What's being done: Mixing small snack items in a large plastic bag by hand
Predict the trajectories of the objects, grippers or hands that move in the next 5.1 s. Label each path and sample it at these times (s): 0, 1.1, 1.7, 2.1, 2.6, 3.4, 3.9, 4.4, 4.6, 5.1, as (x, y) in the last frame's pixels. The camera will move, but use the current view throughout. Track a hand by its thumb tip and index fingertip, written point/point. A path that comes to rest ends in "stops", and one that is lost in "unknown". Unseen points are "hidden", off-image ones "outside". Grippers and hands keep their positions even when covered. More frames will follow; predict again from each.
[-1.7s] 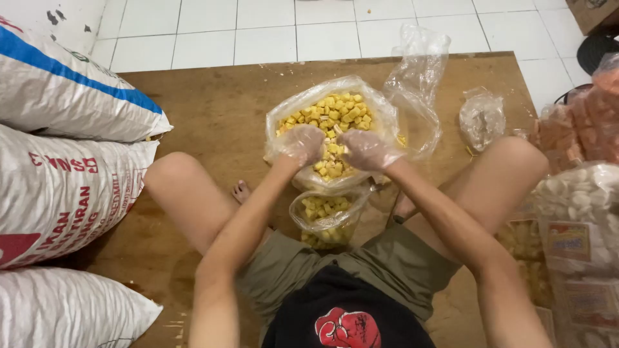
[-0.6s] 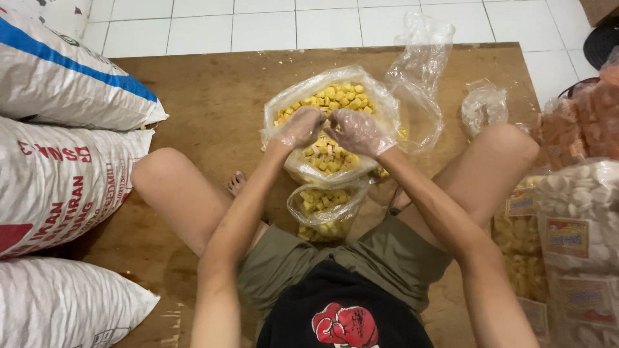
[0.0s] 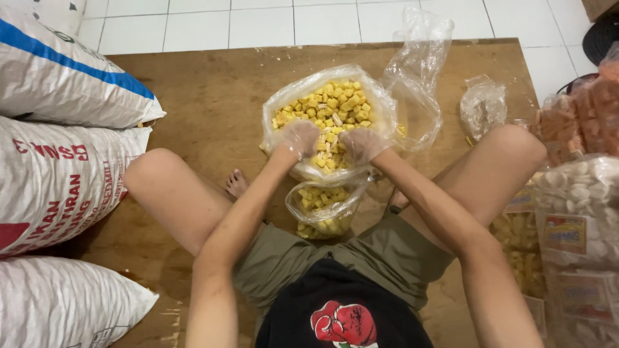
yellow snack pieces: (329, 139) (339, 136) (338, 190) (325, 122) (325, 122) (335, 137) (334, 130) (330, 141) (328, 156) (328, 115)
left hand: (305, 151)/(304, 146) (340, 141)/(333, 139) (339, 205)/(325, 196) (336, 204)/(328, 196) (335, 192)/(336, 190) (330, 153)/(327, 150) (326, 149)/(322, 145) (334, 150)/(327, 146) (327, 172)/(326, 165) (329, 215)/(323, 199)
right hand: (347, 152)/(353, 149) (341, 143)/(332, 132) (338, 209)/(334, 197) (333, 205)/(350, 207) (341, 196)/(346, 195) (345, 159)/(348, 154) (346, 147)/(344, 148) (330, 157)/(328, 154) (333, 165)/(328, 166) (336, 202)/(343, 200)

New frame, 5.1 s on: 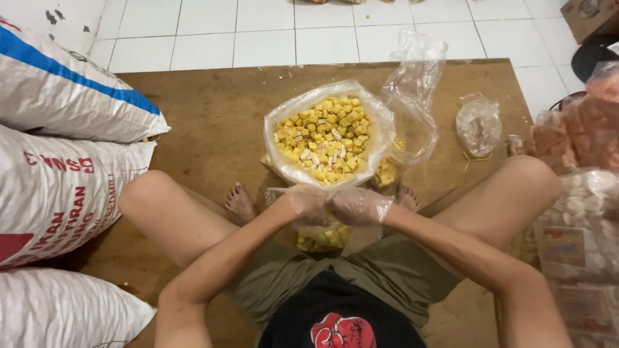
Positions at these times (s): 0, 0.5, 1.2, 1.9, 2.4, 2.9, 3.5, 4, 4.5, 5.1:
yellow snack pieces: (323, 138) (323, 138) (326, 133) (332, 134) (344, 179) (334, 202) (328, 134) (330, 149) (330, 146) (333, 197)
left hand: (328, 230)/(322, 214) (320, 166)/(316, 165) (320, 139)/(321, 144) (330, 152)/(327, 147) (338, 201)/(330, 190) (327, 219)/(324, 207) (324, 157)/(321, 157) (331, 154)/(325, 158) (325, 148)/(324, 141) (329, 216)/(326, 210)
right hand: (335, 216)/(342, 214) (332, 158)/(333, 153) (332, 143)/(336, 140) (330, 149)/(330, 141) (343, 205)/(342, 198) (343, 210)/(341, 206) (336, 175)/(337, 167) (321, 168)/(323, 159) (321, 158)/(324, 147) (335, 214)/(334, 212)

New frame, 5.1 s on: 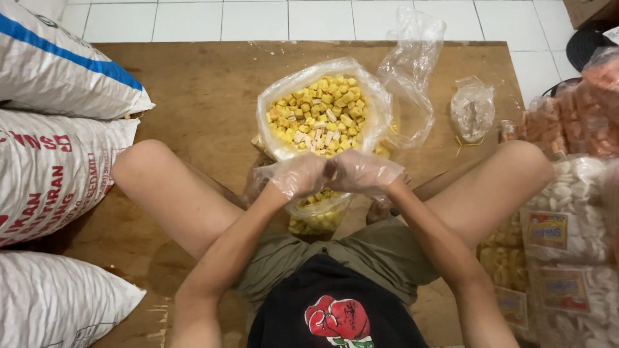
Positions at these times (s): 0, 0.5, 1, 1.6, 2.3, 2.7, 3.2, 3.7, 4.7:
yellow snack pieces: (326, 172) (321, 118) (322, 123) (323, 116) (326, 169) (319, 119) (319, 119) (324, 123) (332, 154)
left hand: (321, 192)/(318, 186) (319, 144)/(315, 133) (305, 128)/(306, 122) (318, 127)/(315, 127) (318, 192)/(311, 189) (316, 191)/(311, 187) (319, 120)/(320, 119) (309, 130)/(310, 129) (325, 155)/(325, 150)
right hand: (327, 189)/(327, 188) (338, 125)/(335, 121) (338, 130)/(336, 122) (317, 125)/(321, 114) (327, 196)/(332, 192) (326, 198)/(333, 194) (330, 123)/(333, 112) (336, 133)/(338, 127) (330, 156)/(330, 161)

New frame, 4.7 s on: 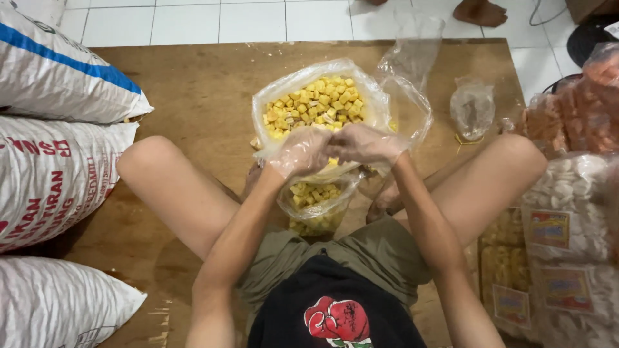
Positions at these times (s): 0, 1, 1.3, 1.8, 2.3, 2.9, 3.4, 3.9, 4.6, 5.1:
yellow snack pieces: (332, 155) (316, 110) (324, 116) (325, 129) (328, 120) (327, 112) (325, 140) (316, 119) (321, 120) (325, 130)
left hand: (325, 156)/(325, 151) (321, 152)/(322, 156) (322, 119)/(324, 111) (317, 135)/(313, 132) (330, 137)/(324, 111) (331, 124)/(330, 105) (327, 158)/(315, 149) (320, 191)/(314, 178) (314, 132)/(315, 122) (320, 139)/(322, 132)
right hand: (330, 157)/(331, 162) (323, 159)/(326, 159) (330, 123)/(333, 113) (332, 144)/(331, 126) (330, 132)/(327, 117) (320, 109)/(322, 105) (320, 158)/(314, 144) (327, 204)/(322, 196) (326, 133)/(328, 127) (327, 143)/(328, 129)

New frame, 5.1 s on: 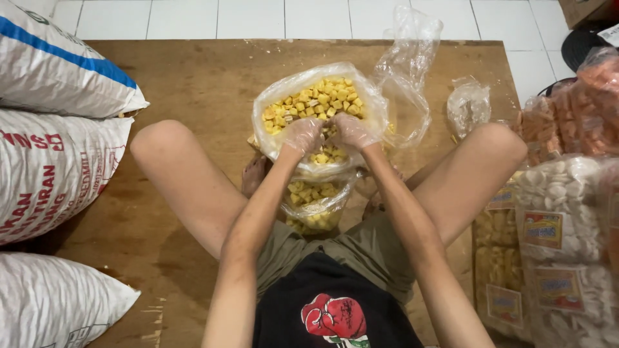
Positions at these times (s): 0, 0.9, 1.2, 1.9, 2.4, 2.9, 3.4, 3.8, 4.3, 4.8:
yellow snack pieces: (326, 130) (324, 131) (318, 163) (323, 122) (324, 131) (322, 132) (315, 165) (317, 121) (327, 134) (329, 134)
left hand: (321, 139)/(323, 131) (324, 144)/(318, 132) (317, 185)/(320, 153) (319, 141)/(320, 126) (319, 137)/(317, 134) (322, 148)/(318, 142) (305, 164)/(310, 163) (304, 136)/(311, 131) (326, 143)/(323, 146) (324, 137)/(324, 144)
right hand: (328, 143)/(329, 129) (323, 138)/(318, 138) (328, 183)/(319, 180) (335, 129)/(334, 122) (326, 137)/(330, 134) (326, 137)/(322, 137) (324, 187)/(320, 178) (326, 150)/(325, 142) (334, 147)/(335, 145) (333, 147)/(335, 144)

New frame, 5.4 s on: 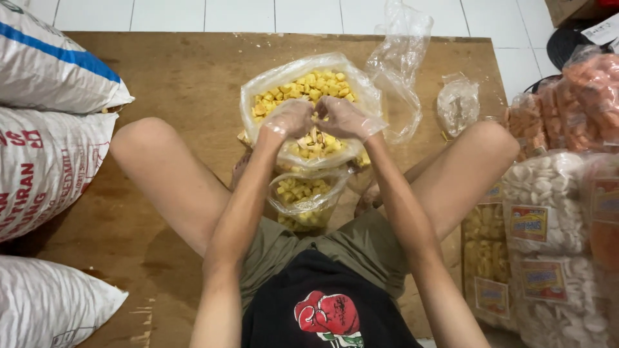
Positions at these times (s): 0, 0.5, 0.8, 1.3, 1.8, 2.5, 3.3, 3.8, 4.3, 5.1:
yellow snack pieces: (315, 116) (317, 146) (309, 160) (315, 119) (316, 125) (316, 119) (313, 156) (312, 112) (319, 129) (318, 123)
left hand: (309, 133)/(308, 130) (311, 167)/(306, 164) (306, 166)/(306, 160) (299, 126)/(308, 127) (307, 139)/(305, 140) (314, 125)/(313, 120) (314, 180)/(307, 177) (307, 129)/(303, 118) (314, 142)/(314, 134) (310, 132)/(312, 126)
right hand: (315, 127)/(319, 120) (317, 161)/(317, 155) (320, 183)/(318, 179) (324, 136)/(328, 128) (318, 147)/(322, 141) (328, 130)/(305, 109) (326, 185)/(327, 184) (318, 136)/(319, 133) (324, 156)/(326, 148) (320, 129)/(319, 125)

